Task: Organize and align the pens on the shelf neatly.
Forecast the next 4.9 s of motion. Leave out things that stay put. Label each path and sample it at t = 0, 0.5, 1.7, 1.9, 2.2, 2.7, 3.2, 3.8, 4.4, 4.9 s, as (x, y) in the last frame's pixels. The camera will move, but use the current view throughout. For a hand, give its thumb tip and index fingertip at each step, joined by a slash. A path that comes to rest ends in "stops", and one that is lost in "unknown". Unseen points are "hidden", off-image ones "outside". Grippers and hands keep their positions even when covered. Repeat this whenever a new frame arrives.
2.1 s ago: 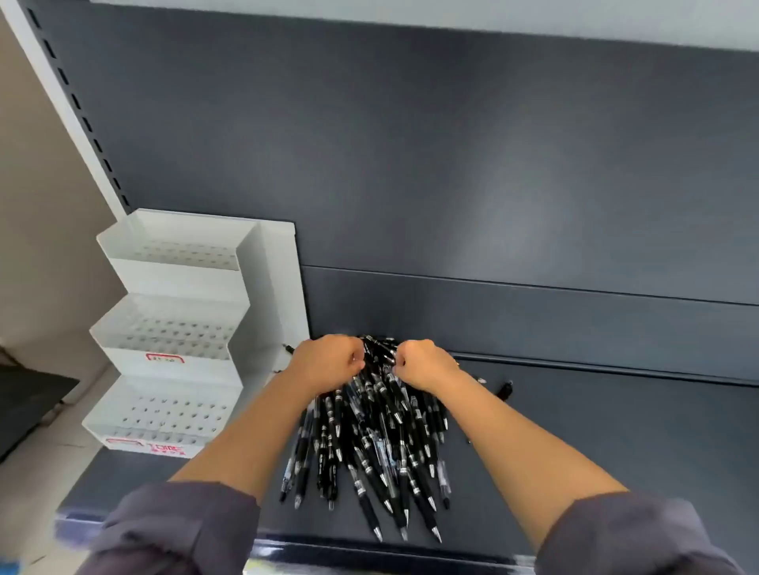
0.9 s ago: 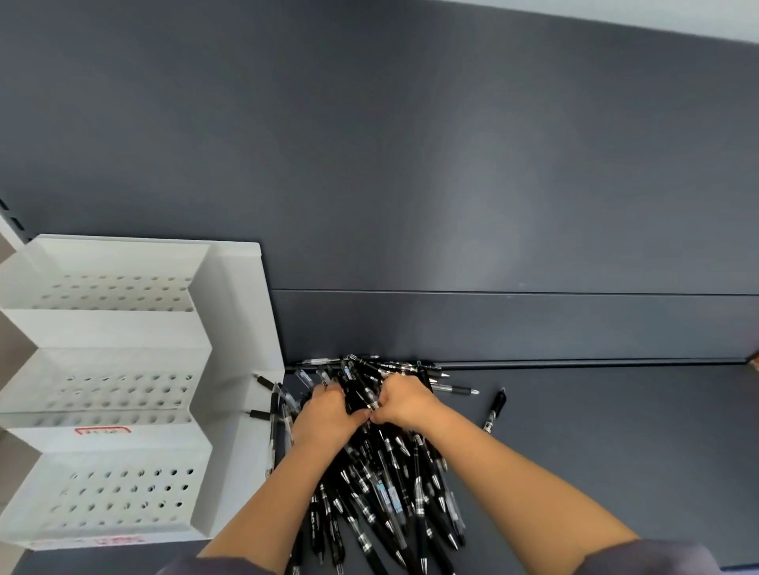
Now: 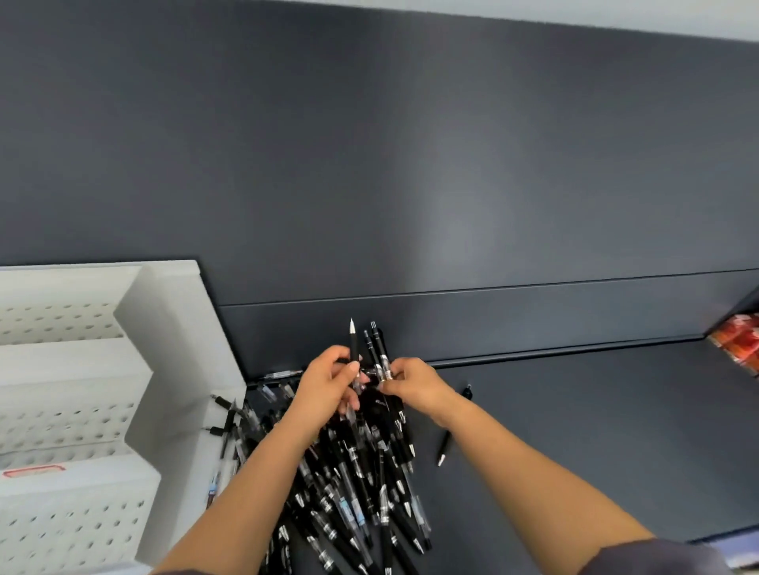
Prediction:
pair of black pens: (381, 359) (576, 369) (660, 376) (659, 368) (667, 372) stops
black pen with silver tip: (355, 362) (555, 381) (668, 369) stops
black pen with silver band: (452, 429) (452, 429) (452, 429) (452, 429) (452, 429) (452, 429) (427, 399) (336, 366) (375, 355) (391, 354)
left hand: (354, 363)/(356, 358) (556, 376)/(570, 356) (672, 376)/(664, 363) (648, 370)/(640, 362) (596, 355)/(594, 356) (402, 404)/(397, 402) (350, 396)/(345, 378) (302, 406)/(299, 393) (338, 395)/(345, 378) (335, 388)/(344, 370)
right hand: (376, 387)/(386, 387) (580, 380)/(595, 382) (681, 365)/(669, 357) (677, 359)/(670, 351) (626, 349)/(616, 340) (459, 404)/(455, 403) (427, 396)/(412, 371) (352, 376)/(348, 369) (377, 369)/(381, 365) (388, 367)/(391, 363)

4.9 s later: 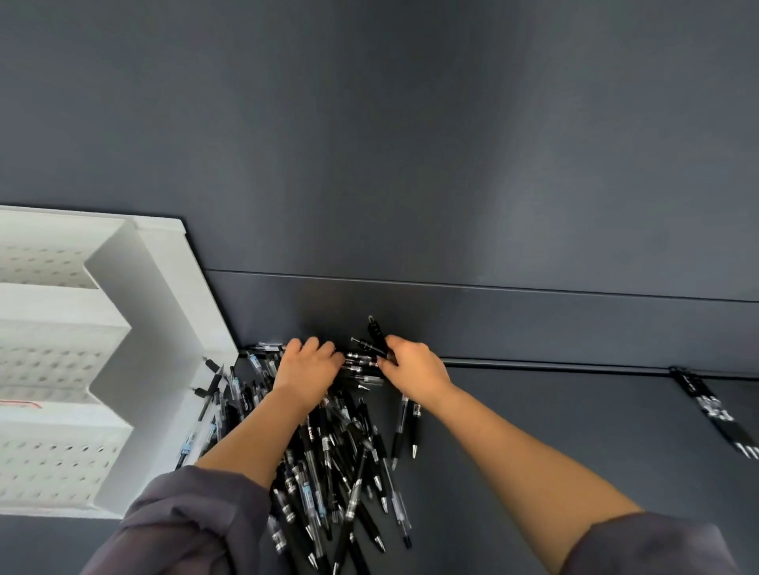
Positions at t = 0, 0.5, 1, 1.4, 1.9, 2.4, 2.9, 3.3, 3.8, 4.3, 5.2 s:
black pen with silver band: (383, 344) (453, 365) (658, 411) (693, 397) (721, 421) (721, 421) (721, 421) hidden hidden hidden hidden
black retractable pen: hidden (414, 374) (605, 400) (660, 425) (686, 413) (693, 411) stops
black click pen: hidden hidden hidden hidden hidden hidden hidden hidden hidden (364, 370) (411, 355)
left hand: (323, 370)/(336, 353) (417, 377)/(424, 379) (581, 414)/(611, 416) (652, 420)/(662, 415) (680, 411)/(684, 399) (676, 392)/(670, 391) (513, 369)/(503, 368) (348, 385)/(347, 378) (304, 389)/(304, 373) (342, 381)/(337, 353) (362, 370)/(361, 365)
right hand: (378, 357)/(384, 353) (443, 366)/(443, 368) (640, 401)/(666, 423) (691, 411)/(698, 410) (742, 416)/(726, 397) (719, 390)/(709, 378) (548, 362)/(537, 356) (404, 380)/(394, 368) (368, 373)/(369, 357) (361, 380)/(364, 379) (416, 353)/(423, 350)

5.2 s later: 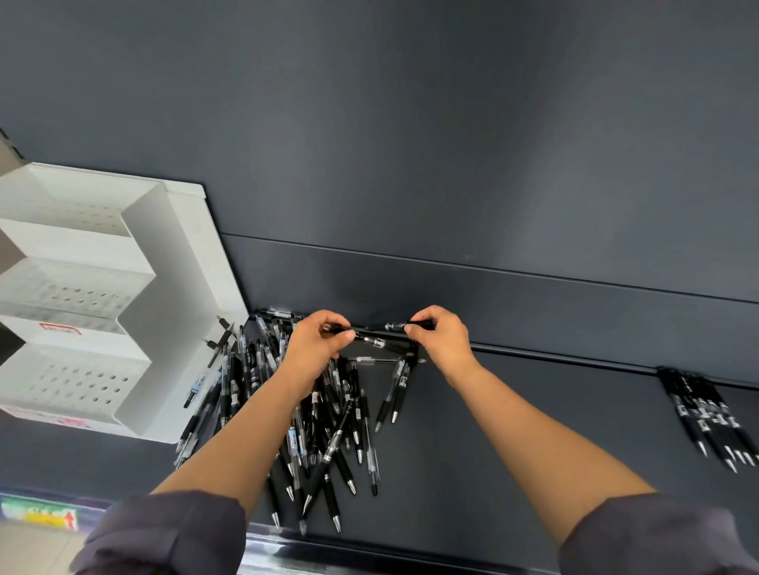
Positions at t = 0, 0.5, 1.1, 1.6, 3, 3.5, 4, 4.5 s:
black click pen: (400, 326) (423, 341) (446, 382) (443, 383) (598, 388) (689, 400) hidden hidden
black click pen: (356, 334) (382, 346) (405, 362) (424, 367) (594, 375) (684, 386) hidden hidden
clear pen with black grip: (390, 395) (390, 395) (390, 395) (400, 377) hidden (489, 387) stops
left hand: (351, 333)/(350, 327) (388, 324)/(387, 321) (397, 370)/(389, 366) (405, 366)/(402, 367) (541, 369)/(535, 349) (652, 415)/(640, 392) (676, 420)/(670, 392) (689, 422)/(682, 404)
right hand: (405, 325)/(411, 322) (419, 313)/(414, 329) (422, 377)/(428, 377) (422, 359)/(423, 362) (591, 384)/(593, 387) (684, 393)/(693, 390) (757, 424)/(742, 416) (752, 404)/(752, 397)

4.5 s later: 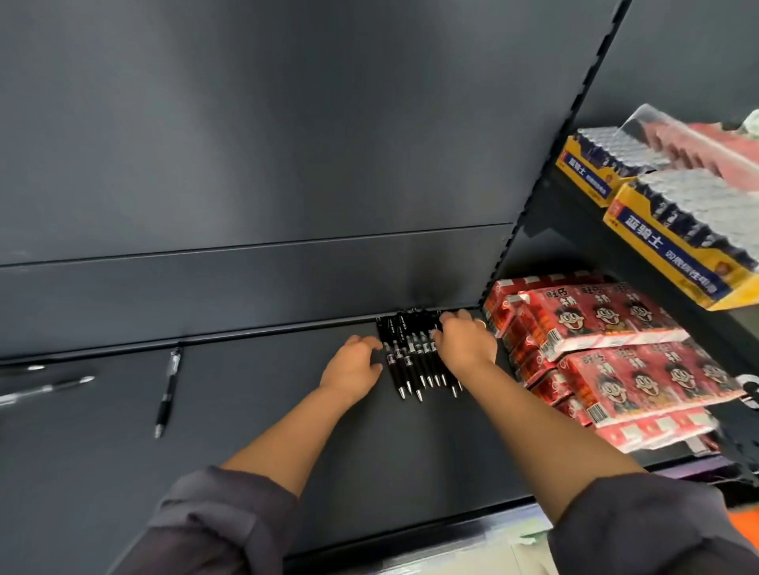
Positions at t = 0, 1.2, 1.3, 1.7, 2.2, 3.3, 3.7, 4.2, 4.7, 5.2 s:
clear pen with black grip: (45, 389) (45, 389) (61, 393) (30, 427) (21, 430) (82, 415) (166, 354) (233, 359) (193, 362) (179, 381)
two black pens: hidden hidden hidden hidden hidden outside (34, 393) (68, 404) (83, 399) (64, 402)
left hand: (377, 362)/(380, 344) outside outside outside outside outside (44, 389)/(36, 400) (83, 399)/(67, 409) (97, 392)/(79, 402) (79, 396)/(60, 406)
right hand: (435, 328)/(445, 319) (44, 403)/(36, 385) (48, 402)/(49, 385) outside outside (19, 428)/(38, 416) (137, 364)/(150, 360) (215, 369)/(231, 372) (157, 385)/(191, 368) (167, 366)/(178, 352)

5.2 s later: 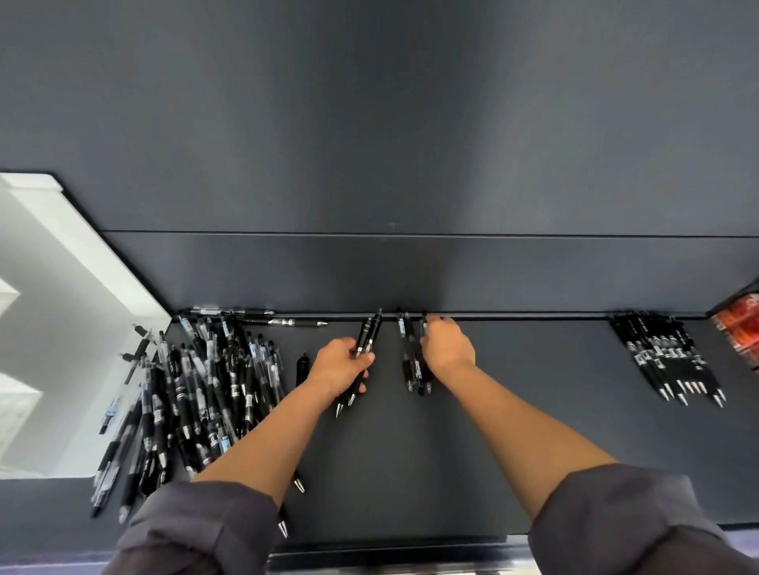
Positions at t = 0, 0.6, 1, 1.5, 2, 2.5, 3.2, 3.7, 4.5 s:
clear pen with black grip: (425, 352) (428, 356) (428, 313) (450, 360) (406, 364) (405, 363) (405, 358) stops
clear gel pen: (416, 356) (416, 356) (416, 356) (416, 356) (403, 359) (396, 358) (397, 354) stops
two black pens: (361, 358) (365, 361) (371, 344) (370, 333) (371, 338) (368, 338) (425, 319) (578, 341) (632, 351)
left hand: (369, 354)/(361, 361) (373, 357)/(365, 365) (375, 343)/(372, 351) (371, 335)/(373, 340) (376, 336)/(378, 340) (373, 335)/(375, 339) (426, 315)/(430, 327) (589, 333)/(584, 330) (621, 343)/(608, 328)
right hand: (430, 338)/(430, 326) (418, 353)/(398, 350) (430, 309)/(423, 301) (450, 347)/(455, 345) (416, 341)/(410, 331) (402, 337)/(410, 335) (438, 296)/(444, 312) (641, 335)/(638, 333) (661, 334)/(651, 325)

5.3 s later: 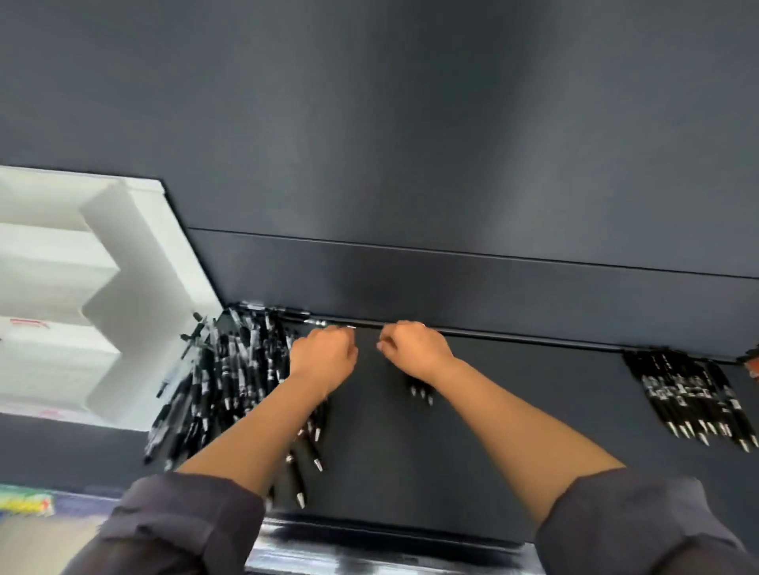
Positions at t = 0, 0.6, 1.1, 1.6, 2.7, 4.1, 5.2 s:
bunch of clear pens: hidden hidden (303, 345) (318, 336) (412, 347) (411, 364) (411, 364)
black ballpoint pen: hidden (331, 403) (331, 403) (331, 403) (331, 403) (425, 337) (679, 388)
black ballpoint pen: hidden hidden hidden hidden hidden (387, 339) (658, 376)
left hand: (353, 342)/(347, 343) (291, 376)/(274, 371) (261, 360)/(253, 370) (273, 358)/(260, 343) (340, 350)/(325, 346) (379, 348)/(385, 339) (656, 362)/(648, 351)
right hand: (379, 341)/(382, 343) (295, 369)/(307, 370) (297, 353)/(308, 354) (312, 335)/(317, 339) (402, 341)/(413, 342) (424, 338)/(429, 344) (695, 392)/(699, 385)

